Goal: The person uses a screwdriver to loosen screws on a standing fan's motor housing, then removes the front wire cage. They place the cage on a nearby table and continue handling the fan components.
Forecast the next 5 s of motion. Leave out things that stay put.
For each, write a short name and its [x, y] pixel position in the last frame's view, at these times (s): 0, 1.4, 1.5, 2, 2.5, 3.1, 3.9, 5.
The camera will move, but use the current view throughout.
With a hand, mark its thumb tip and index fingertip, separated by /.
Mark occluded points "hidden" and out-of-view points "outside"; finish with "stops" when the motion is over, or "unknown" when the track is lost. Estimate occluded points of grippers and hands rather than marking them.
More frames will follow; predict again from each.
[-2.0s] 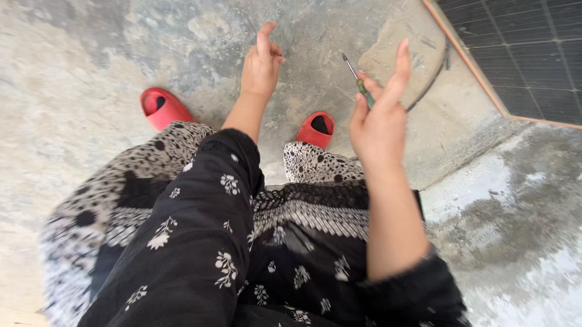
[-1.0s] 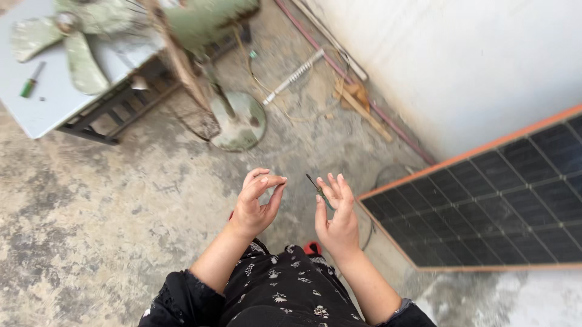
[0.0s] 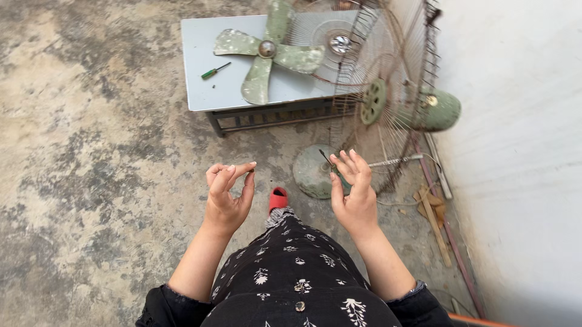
dark green-handled screwdriver: [334, 169] [229, 37] [228, 39] [233, 52] [235, 56] [231, 20] [307, 64] [512, 202]
small screw: [254, 169] [192, 58] [194, 63] [209, 84] [211, 87] stops
left hand: [251, 175]/[234, 170] [192, 67]/[183, 52] [195, 72]/[189, 58] [207, 92]/[206, 80] [207, 95]/[207, 82] [201, 57]/[194, 44] [282, 49]/[285, 6] [484, 139]/[526, 99]
right hand: [335, 176]/[351, 153] [230, 43]/[236, 27] [230, 44]/[236, 29] [234, 57]/[239, 44] [236, 60]/[242, 49] [232, 27]/[239, 11] [302, 77]/[324, 59] [498, 209]/[550, 214]

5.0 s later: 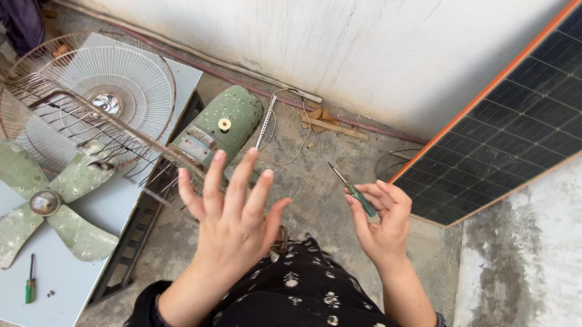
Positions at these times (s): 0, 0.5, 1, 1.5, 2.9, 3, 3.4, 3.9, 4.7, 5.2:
dark green-handled screwdriver: [354, 192] [355, 104] [361, 57] [274, 23] [151, 93] [153, 98] [165, 103] [147, 107] [150, 116] [149, 118]
left hand: [283, 199]/[266, 171] [271, 166]/[266, 140] [234, 170]/[222, 153] [257, 114]/[224, 96] [226, 100]/[209, 116] [228, 104]/[210, 121] [239, 109]/[219, 128] [199, 96]/[193, 105] [201, 113]/[197, 116] [202, 113]/[198, 116]
right hand: [352, 201]/[380, 183] [355, 113]/[369, 84] [360, 63]/[370, 33] [279, 26]/outside [153, 92]/[128, 90] [153, 95]/[128, 91] [166, 105]/[139, 96] [155, 110]/[119, 102] [157, 121]/[130, 114] [155, 123]/[129, 119]

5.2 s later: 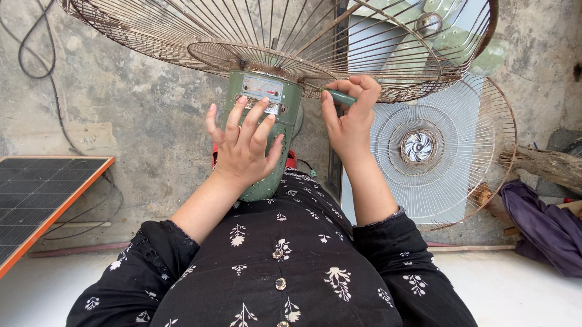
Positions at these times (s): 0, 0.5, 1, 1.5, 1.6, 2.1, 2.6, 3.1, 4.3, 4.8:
dark green-handled screwdriver: [333, 94] [330, 93] [331, 92] [329, 92] [331, 93] [317, 91] stops
right hand: [326, 94]/[352, 79] [324, 93]/[345, 82] [324, 93]/[344, 75] [323, 91]/[338, 75] [322, 89]/[337, 78] [319, 103]/[325, 92] [319, 89]/[331, 79] [317, 98]/[326, 85] [326, 94]/[335, 84] [335, 115]/[321, 104]

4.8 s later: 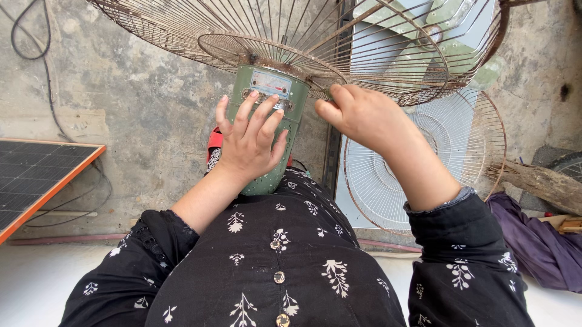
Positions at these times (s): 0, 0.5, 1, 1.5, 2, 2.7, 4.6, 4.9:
right hand: [341, 116]/[328, 104] [327, 98]/[337, 84] [334, 98]/[332, 71] [333, 96]/[339, 74] [330, 96]/[334, 74] [322, 100]/[330, 88] [326, 101]/[341, 83] [327, 99]/[342, 81]

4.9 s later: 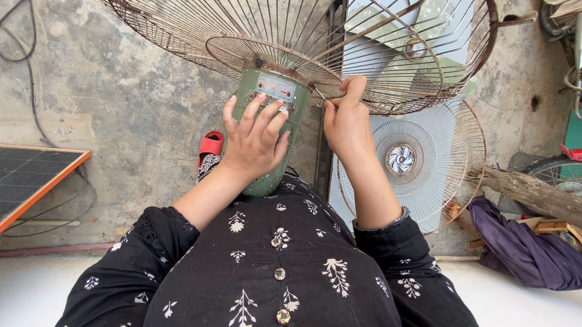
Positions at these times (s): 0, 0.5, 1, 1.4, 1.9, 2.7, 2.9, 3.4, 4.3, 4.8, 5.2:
dark green-handled screwdriver: [326, 101] [330, 101] [329, 101] [329, 99] [328, 99] [341, 103] [340, 103] [337, 102] [333, 101] [327, 97] [335, 98]
right hand: [330, 102]/[345, 85] [330, 109]/[338, 86] [332, 101]/[355, 89] [332, 97]/[354, 88] [330, 99]/[352, 89] [332, 91]/[355, 86] [333, 93]/[352, 88] [327, 104]/[344, 90] [327, 100]/[339, 74] [334, 106]/[327, 74] [336, 106]/[342, 68]

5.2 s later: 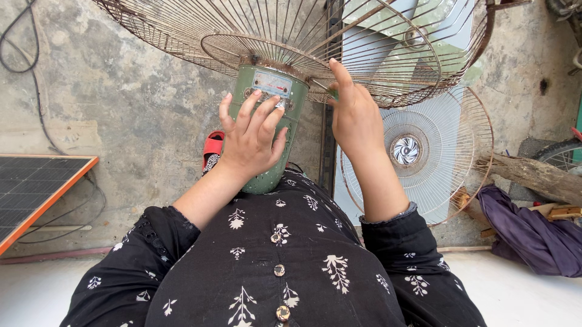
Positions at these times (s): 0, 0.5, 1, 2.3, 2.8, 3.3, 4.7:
right hand: [334, 100]/[337, 61] [334, 103]/[352, 80] [331, 102]/[348, 82] [344, 98]/[366, 79] [342, 97]/[362, 76] [335, 95]/[357, 76] [333, 92]/[339, 65]

